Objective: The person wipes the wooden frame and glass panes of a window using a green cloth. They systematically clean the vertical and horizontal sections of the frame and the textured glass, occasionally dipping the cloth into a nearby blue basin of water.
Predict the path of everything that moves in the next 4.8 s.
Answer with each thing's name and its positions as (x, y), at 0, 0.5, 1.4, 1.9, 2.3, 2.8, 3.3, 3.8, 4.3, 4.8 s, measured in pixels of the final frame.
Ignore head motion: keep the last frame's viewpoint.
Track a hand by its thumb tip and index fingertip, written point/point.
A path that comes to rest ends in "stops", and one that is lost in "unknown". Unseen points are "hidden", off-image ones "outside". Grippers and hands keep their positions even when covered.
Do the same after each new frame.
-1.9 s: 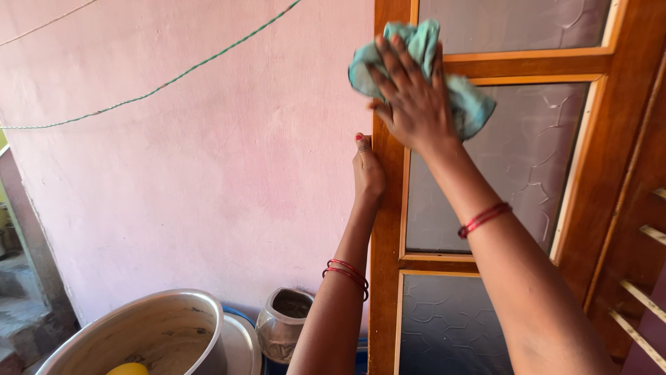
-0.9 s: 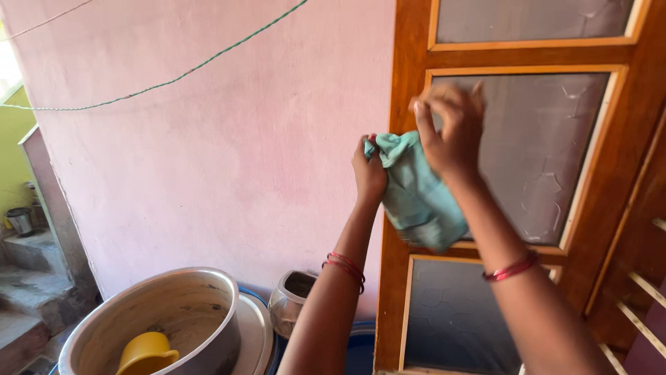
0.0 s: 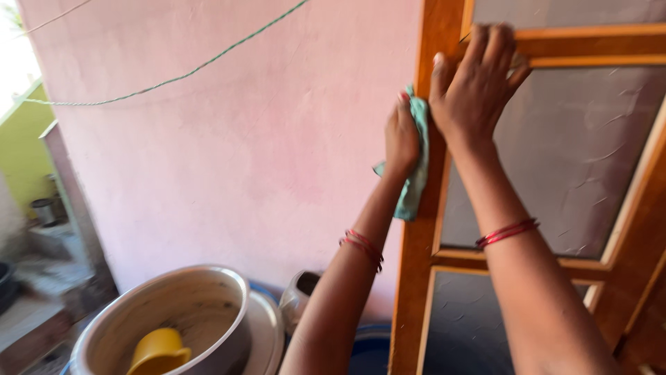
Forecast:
green cloth: (414, 156) (414, 178) (426, 83) (419, 186) (409, 283) (403, 299) (413, 268) (402, 348) (400, 373) (414, 215)
wooden window shutter with glass panes: (546, 161) (555, 162) (559, 154) (561, 169) (558, 173) (544, 168) (537, 172) (531, 188) (529, 179) (541, 164)
left hand: (401, 97)/(416, 105) (403, 109)/(420, 134) outside/(422, 27) (415, 116)/(420, 140) (398, 225)/(408, 236) (388, 240)/(397, 241) (394, 215)/(405, 223) (385, 300)/(394, 307) (375, 313)/(382, 318) (396, 158)/(406, 168)
right hand: (443, 59)/(476, 31) (448, 56)/(490, 22) (467, 33)/(484, 2) (458, 65)/(486, 26) (417, 187)/(442, 150) (427, 252)/(449, 224) (427, 249)/(449, 225) (427, 255)/(451, 230) (427, 261)/(442, 242) (430, 260)/(445, 242)

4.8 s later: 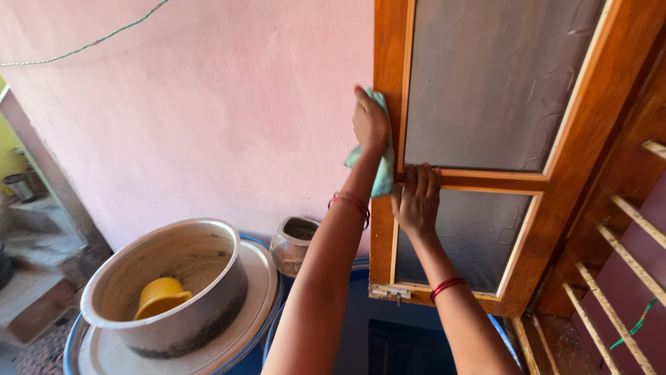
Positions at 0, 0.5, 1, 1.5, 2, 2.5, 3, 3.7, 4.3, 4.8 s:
green cloth: (380, 146) (379, 181) (380, 252) (385, 120) (381, 154) (346, 225) (517, 30) outside outside outside
wooden window shutter with glass panes: (491, 81) (489, 92) (494, 84) (503, 86) (497, 83) (500, 84) (515, 79) (505, 77) (528, 74) (518, 73)
left hand: (357, 90)/(371, 101) (362, 133)/(378, 146) (364, 214)/(370, 210) (372, 55)/(374, 60) (370, 104)/(383, 115) (380, 195)/(372, 201) (498, 20)/outside outside outside outside
right hand: (396, 184)/(408, 167) (399, 188)/(410, 169) (406, 190)/(417, 170) (406, 193)/(416, 170) (407, 195)/(416, 174) (409, 195)/(418, 169) (507, 52)/(527, 18) outside unknown

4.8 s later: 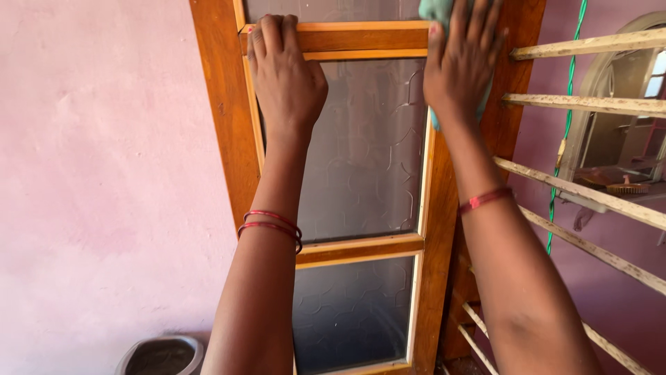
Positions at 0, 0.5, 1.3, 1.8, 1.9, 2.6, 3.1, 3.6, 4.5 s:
green cloth: (450, 42) (443, 191) (450, 103) (437, 239) (434, 265) (318, 308) (391, 277) (301, 312) (331, 299)
wooden window shutter with glass panes: (349, 151) (350, 156) (348, 170) (344, 178) (345, 182) (340, 191) (336, 188) (334, 198) (342, 192)
left hand: (298, 64)/(288, 18) (299, 75)/(287, 25) (294, 65)/(302, 41) (237, 145)/(227, 170) (236, 156)/(225, 171) (273, 219)/(202, 195) (268, 216)/(202, 194) (266, 215)/(203, 194) (288, 234)/(269, 206)
right hand: (436, 27)/outside (424, 203)/(445, 171) (430, 121)/(456, 84) (420, 259)/(441, 230) (418, 278)/(442, 253) (297, 331)/(301, 292) (373, 289)/(395, 263) (271, 340)/(290, 303) (310, 322)/(304, 291)

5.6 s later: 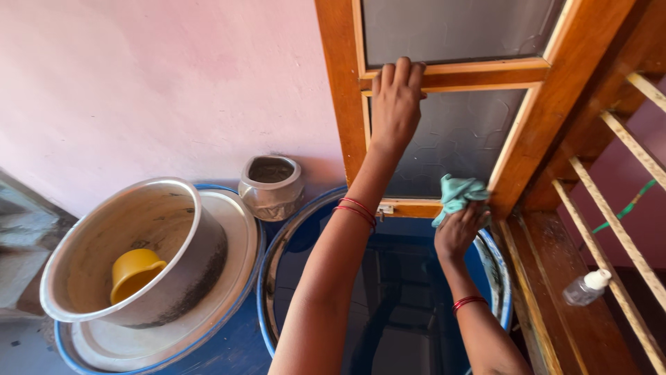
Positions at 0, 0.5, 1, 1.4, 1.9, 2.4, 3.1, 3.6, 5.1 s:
green cloth: (460, 198) (416, 221) (447, 210) (472, 211) (559, 73) (470, 81) (445, 92) (474, 83) (536, 81)
wooden window shutter with glass panes: (456, 21) (458, 15) (459, 13) outside outside outside outside outside outside
left hand: (420, 90)/(420, 64) (421, 90)/(419, 64) (422, 88)/(419, 66) (422, 87)/(422, 66) (428, 91)/(428, 64) (397, 92)/(410, 63) (364, 96)/(357, 43) (366, 99)/(367, 46) (355, 100)/(374, 71)
right hand: (451, 210)/(469, 196) (381, 211)/(382, 204) (440, 217)/(439, 209) (477, 214)/(485, 211) (551, 75)/(560, 40) (470, 86)/(463, 57) (417, 84)/(417, 62) (465, 78)/(455, 60) (516, 84)/(528, 51)

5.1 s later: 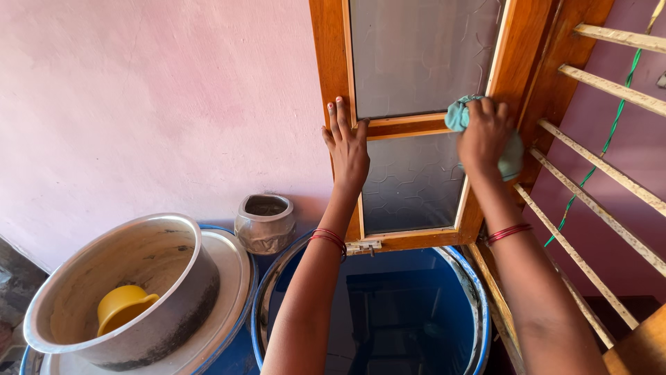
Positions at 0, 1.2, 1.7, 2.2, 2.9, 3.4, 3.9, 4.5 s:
green cloth: (481, 130) (468, 135) (384, 141) (479, 133) (397, 150) (478, 134) (409, 149) (470, 138)
wooden window shutter with glass panes: (425, 44) (427, 55) (429, 54) (431, 54) (430, 48) (434, 45) (426, 50) (428, 65)
left hand: (348, 142)/(363, 121) (350, 148)/(365, 123) (354, 143)/(358, 105) (352, 149)/(356, 107) (364, 146)/(320, 112) (362, 152)/(341, 115) (373, 151)/(369, 115) (363, 156)/(372, 116)
right hand: (467, 132)/(472, 110) (463, 139)/(469, 114) (377, 137)/(371, 121) (482, 131)/(480, 116) (370, 156)/(366, 136) (457, 140)/(480, 118) (387, 156)/(394, 139) (457, 147)/(471, 126)

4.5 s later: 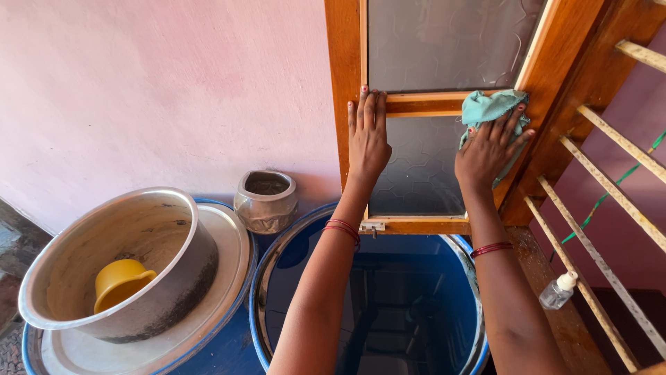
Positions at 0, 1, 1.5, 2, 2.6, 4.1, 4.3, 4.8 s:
green cloth: (491, 120) (497, 140) (474, 220) (446, 211) (393, 164) (390, 211) (398, 224) (430, 233)
wooden window shutter with glass panes: (450, 31) (445, 47) (442, 76) (448, 65) (438, 61) (436, 88) (439, 89) (441, 90)
left hand: (368, 137)/(380, 92) (368, 137)/(378, 90) (367, 126)/(382, 90) (371, 109)/(386, 98) (367, 111)/(380, 97) (362, 128)/(376, 93) stops
right hand: (475, 130)/(494, 105) (482, 149)/(492, 124) (460, 223)/(468, 208) (451, 194)/(453, 191) (359, 143)/(373, 127) (373, 210)/(374, 207) (374, 224)/(375, 221) (421, 229)/(417, 225)

